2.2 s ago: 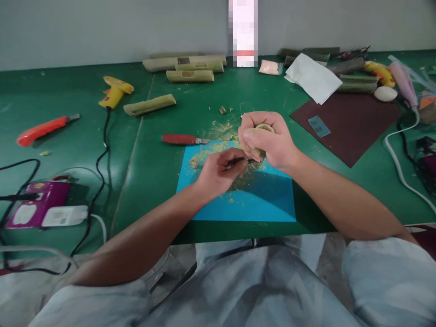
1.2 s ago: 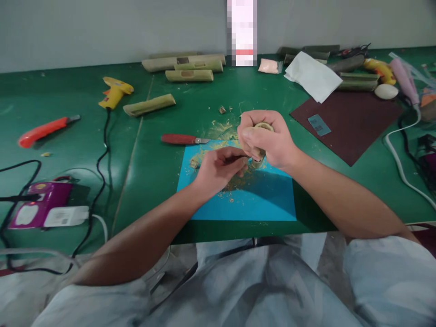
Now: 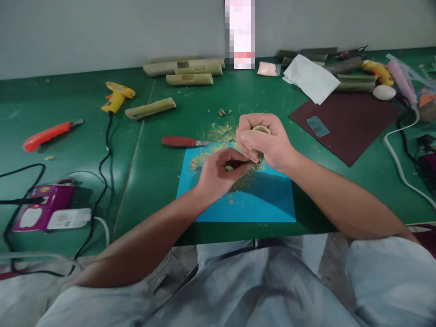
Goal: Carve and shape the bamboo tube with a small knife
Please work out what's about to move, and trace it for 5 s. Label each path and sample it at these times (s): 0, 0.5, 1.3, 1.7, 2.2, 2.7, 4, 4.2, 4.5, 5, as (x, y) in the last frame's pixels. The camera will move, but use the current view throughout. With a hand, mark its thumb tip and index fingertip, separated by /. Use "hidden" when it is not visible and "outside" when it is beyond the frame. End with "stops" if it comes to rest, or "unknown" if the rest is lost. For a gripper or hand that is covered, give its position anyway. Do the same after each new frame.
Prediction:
small thin carving knife: (243, 163) (227, 143) (233, 145) (232, 144) (235, 156) (239, 161) stops
left hand: (251, 164)/(248, 163) (232, 146)/(226, 144) (240, 147)/(233, 149) (236, 142)/(235, 150) (236, 156)/(239, 156) (252, 169)/(256, 164) stops
right hand: (232, 133)/(254, 145) (254, 94)/(242, 121) (242, 145)/(244, 141) (243, 146)/(244, 143) (262, 121)/(242, 110) (238, 142)/(235, 143) (240, 143)/(236, 144) (243, 143)/(237, 144) (242, 142)/(239, 143) (236, 140)/(239, 143)

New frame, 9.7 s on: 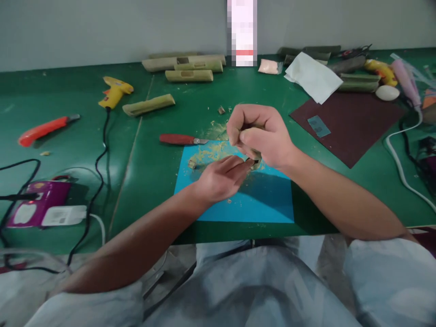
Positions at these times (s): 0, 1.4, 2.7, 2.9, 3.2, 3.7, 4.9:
small thin carving knife: (240, 163) (239, 155) (246, 153) (246, 157) (247, 158) (237, 154) (244, 162)
right hand: (237, 139)/(242, 141) (243, 124)/(234, 128) (252, 117)/(240, 117) (252, 117)/(239, 117) (252, 118)/(239, 119) (247, 131)/(234, 131) (244, 142)/(247, 153)

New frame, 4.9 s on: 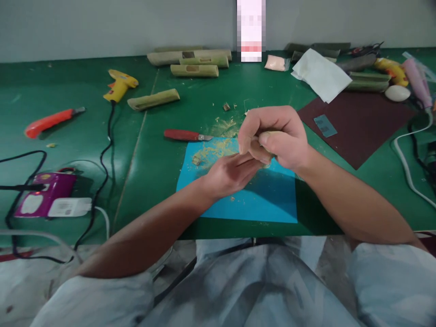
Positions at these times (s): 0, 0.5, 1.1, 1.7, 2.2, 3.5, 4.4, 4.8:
right hand: (250, 141)/(254, 152) (251, 139)/(247, 145) (250, 139)/(250, 140) (251, 137)/(250, 137) (247, 138)/(248, 139) (250, 136)/(251, 141) (254, 129)/(257, 131) (259, 123)/(259, 135)

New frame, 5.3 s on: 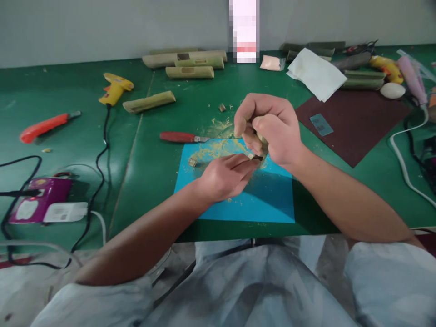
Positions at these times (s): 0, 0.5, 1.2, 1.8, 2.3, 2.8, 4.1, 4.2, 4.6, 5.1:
notched bamboo tube: (262, 143) (265, 137) (249, 147) (218, 111) (217, 104) (220, 106) (248, 152) stops
small thin carving knife: (245, 161) (237, 151) (218, 147) (181, 126) (179, 123) (182, 124) (219, 141) (222, 142) (224, 145) (222, 140)
blue sheet mat: (234, 181) (234, 181) (234, 181) (232, 183) (234, 174) (236, 163) stops
left hand: (251, 169)/(259, 164) (251, 165)/(248, 147) (232, 155)/(233, 139) (202, 131)/(195, 117) (202, 127)/(192, 109) (205, 129)/(196, 111) (225, 141)/(232, 134) (228, 141)/(235, 135) (234, 145)/(239, 142) (234, 144)/(239, 142)
right hand: (246, 124)/(248, 132) (282, 81)/(277, 96) (261, 152)/(265, 144) (258, 191)/(260, 150) (262, 184)/(261, 144) (262, 176)/(262, 136) (257, 163)/(264, 165) (256, 165)/(262, 166) (254, 165)/(260, 166) unknown

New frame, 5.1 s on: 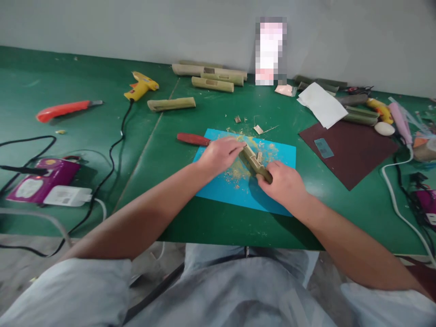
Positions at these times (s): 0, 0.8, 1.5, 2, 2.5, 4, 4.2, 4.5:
small thin carving knife: (235, 149) (227, 145) (227, 150) stops
left hand: (246, 154)/(250, 153) (233, 143)/(239, 141) (234, 149)/(237, 149) stops

